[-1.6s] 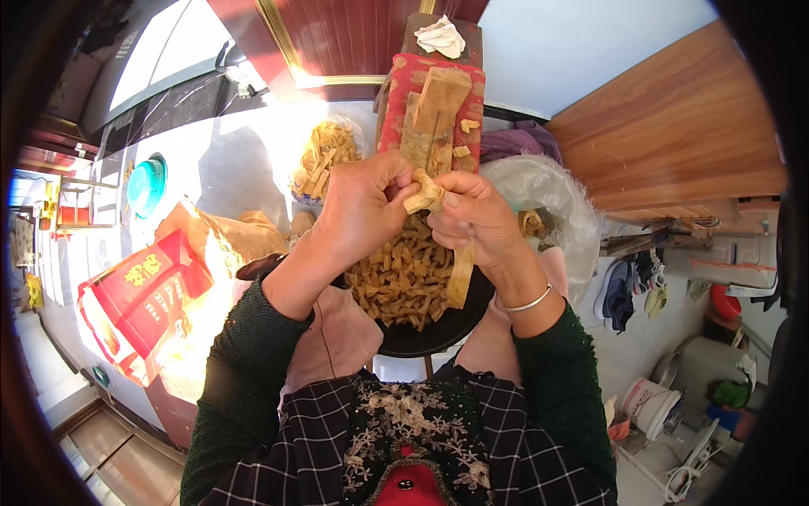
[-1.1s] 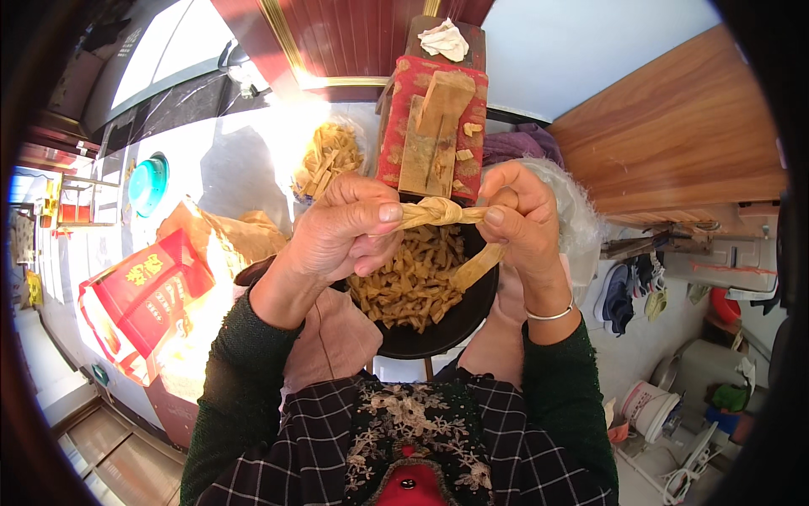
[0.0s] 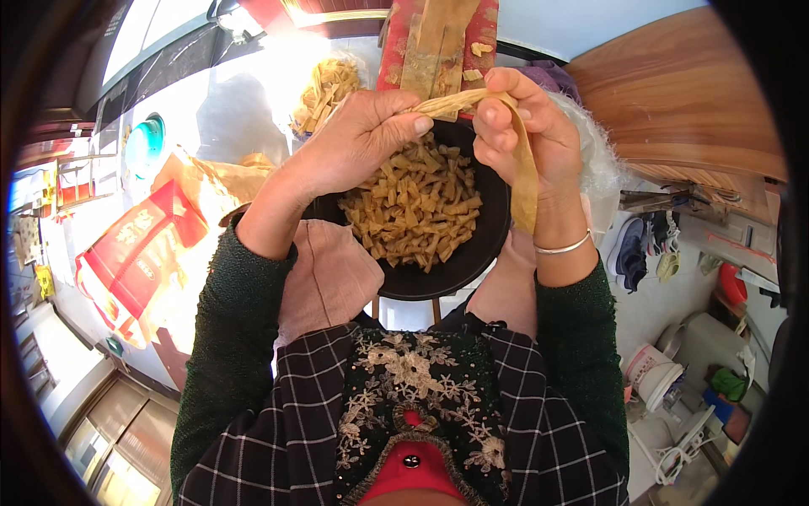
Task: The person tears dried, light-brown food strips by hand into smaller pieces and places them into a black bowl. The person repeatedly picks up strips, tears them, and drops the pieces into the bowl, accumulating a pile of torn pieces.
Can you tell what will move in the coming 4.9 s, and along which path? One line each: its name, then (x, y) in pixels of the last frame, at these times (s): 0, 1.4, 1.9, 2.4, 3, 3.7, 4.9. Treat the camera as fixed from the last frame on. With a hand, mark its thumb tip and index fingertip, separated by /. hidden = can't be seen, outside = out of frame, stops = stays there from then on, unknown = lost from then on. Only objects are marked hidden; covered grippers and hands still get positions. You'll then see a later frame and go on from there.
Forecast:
short light-brown tofu skin strip: (480, 97) (457, 95) (449, 112) (452, 137) (446, 109) (450, 113) (487, 53)
left hand: (431, 121)/(406, 137) (446, 45)/(473, 81) (445, 93)/(449, 78) (428, 104)/(434, 104) (416, 99)/(412, 95) (374, 78)/(368, 148) (425, 129)/(413, 111)
right hand: (538, 102)/(486, 73) (461, 92)/(459, 132) (432, 115)/(414, 106) (452, 115)/(461, 132) (465, 103)/(452, 112) (488, 114)/(491, 127) (478, 56)/(484, 67)

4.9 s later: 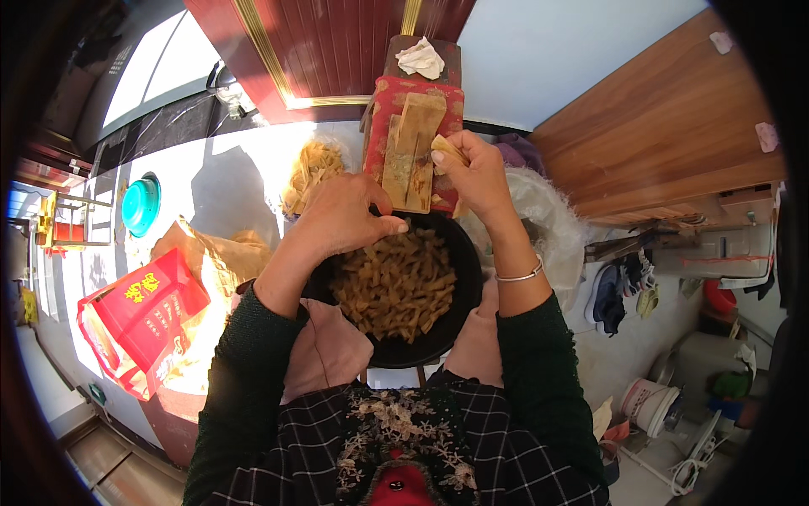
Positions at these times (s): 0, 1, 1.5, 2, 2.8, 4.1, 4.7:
short light-brown tofu skin strip: (446, 149) (402, 155) (416, 207) (370, 277) (400, 298) hidden hidden
long light-brown tofu skin strip: hidden hidden hidden hidden (526, 257) (542, 219) (662, 407)
left hand: (398, 222)/(386, 206) (386, 162)/(380, 147) (385, 245)/(376, 234) (367, 248)/(382, 266) (390, 301)/(389, 290) (406, 336)/(405, 326) (511, 332)/(512, 282)
right hand: (438, 153)/(444, 162) (422, 150)/(428, 162) (433, 199)/(426, 206) (379, 226)/(390, 233) (459, 260)/(451, 267) (575, 182)/(575, 185) unknown

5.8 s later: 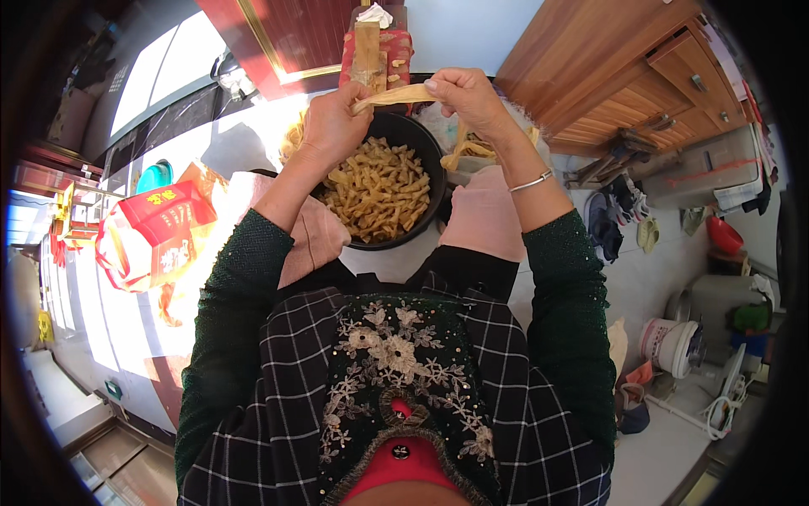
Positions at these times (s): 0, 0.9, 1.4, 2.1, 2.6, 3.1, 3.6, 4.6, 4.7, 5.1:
long light-brown tofu skin strip: (411, 95) (461, 100) (426, 96) (368, 77) (376, 88) (370, 99) (373, 88) (370, 100) (369, 108) (375, 80)
left hand: (365, 105)/(359, 99) (371, 183)/(349, 153) (396, 179)/(388, 146) (343, 47)/(365, 47) (359, 65)/(372, 59) (353, 87)/(355, 81) (355, 88)/(348, 87) (362, 90)/(354, 86) (368, 103)/(360, 100) (360, 85)/(355, 84)
right hand: (428, 79)/(433, 96) (462, 39)/(439, 52) (441, 37)/(433, 42) (374, 82)/(370, 94) (363, 88)/(368, 89) (370, 84)/(368, 94) (379, 79)/(371, 81) (383, 97)/(386, 100) (378, 101)/(381, 104) (386, 76)/(391, 82)

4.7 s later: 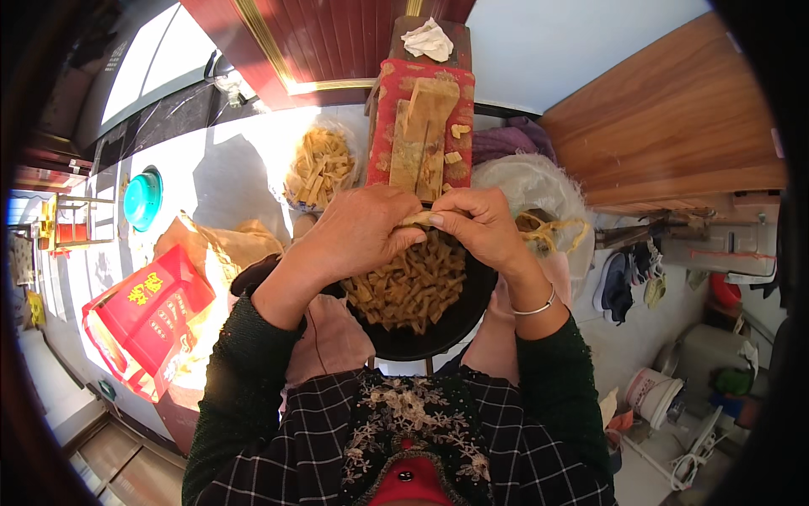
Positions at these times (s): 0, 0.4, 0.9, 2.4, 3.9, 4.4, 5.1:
long light-brown tofu skin strip: (421, 219) (428, 158) (418, 186) (424, 201) (426, 136) (415, 193) (423, 181)
left hand: (426, 229)/(412, 210) (408, 168)/(400, 162) (430, 197)/(423, 184) (396, 188)/(397, 188) (411, 141)/(402, 135) (396, 153)/(423, 181) (408, 197)/(424, 183)
right hand: (437, 215)/(439, 217) (447, 159)/(450, 165) (427, 173)/(425, 200) (420, 212)/(420, 201) (446, 138)/(451, 143) (410, 177)/(402, 199) (418, 197)/(418, 201)

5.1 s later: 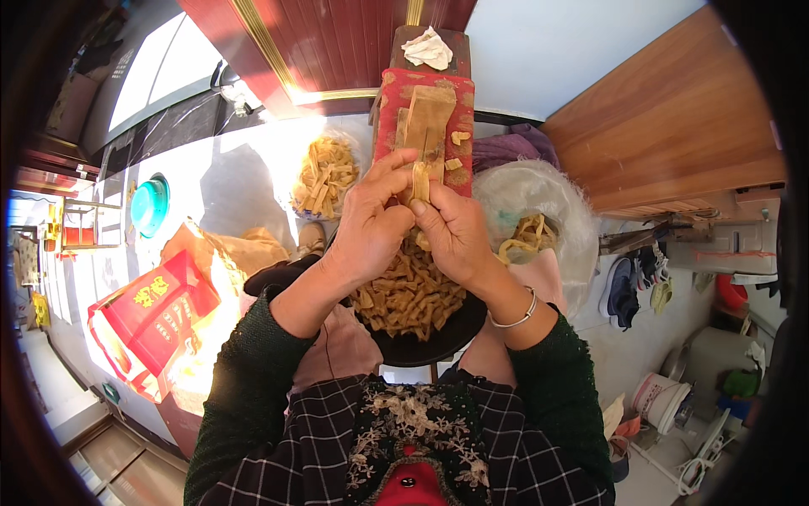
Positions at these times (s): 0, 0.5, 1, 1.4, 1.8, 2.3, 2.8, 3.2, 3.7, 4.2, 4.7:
long light-brown tofu skin strip: (421, 187) (423, 212) (426, 200) (447, 212) (435, 231) (427, 180) (409, 207) (397, 203) (425, 197) (427, 217) (420, 209)
left hand: (406, 203)/(423, 189) (401, 201)/(401, 204) (420, 210)/(401, 205) (387, 199)/(364, 237) (420, 247)/(406, 238) (401, 181)/(391, 174) (385, 161)/(416, 189) (334, 178)/(364, 167) (410, 211)/(414, 195) (400, 208)/(399, 214) (416, 221)/(400, 219)
right hand: (416, 202)/(417, 207) (420, 216)/(430, 220) (439, 198)/(424, 195) (471, 206)/(466, 214) (440, 224)/(447, 230) (439, 170)/(444, 173) (414, 193)/(403, 212) (421, 209)/(406, 220) (430, 205)/(430, 224) (418, 223)/(425, 217) (431, 206)/(426, 214)

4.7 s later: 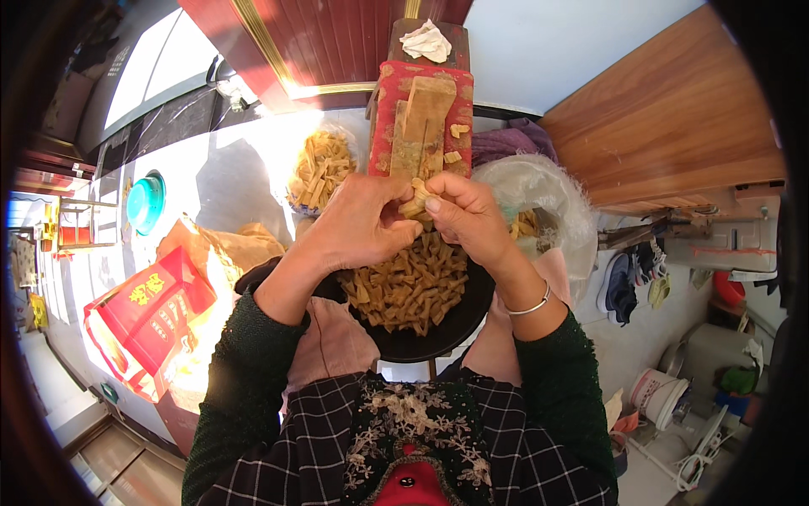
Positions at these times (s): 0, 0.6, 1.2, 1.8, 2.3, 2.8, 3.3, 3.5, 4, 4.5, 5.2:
long light-brown tofu skin strip: (417, 201) (415, 211) (438, 202) (429, 171) (372, 200) (427, 186) (419, 211) (418, 210) (423, 192) (423, 215) (462, 208)
left hand: (414, 213)/(397, 211) (392, 206)/(370, 222) (414, 211)/(399, 204) (416, 195)/(395, 189) (267, 109)/(300, 140) (405, 202)/(424, 177) (399, 200)/(404, 196) (398, 192)/(398, 188) (422, 205)/(402, 212) (422, 223)/(398, 207) (395, 190)/(381, 180)
right hand: (429, 197)/(424, 206) (441, 212)/(448, 222) (461, 196)/(467, 202) (438, 160)/(438, 176) (400, 208)/(396, 228) (413, 197)/(415, 195) (425, 199)/(424, 204) (430, 206)/(422, 205) (438, 194)/(426, 191) (445, 216)/(450, 224) (440, 164)/(453, 170)

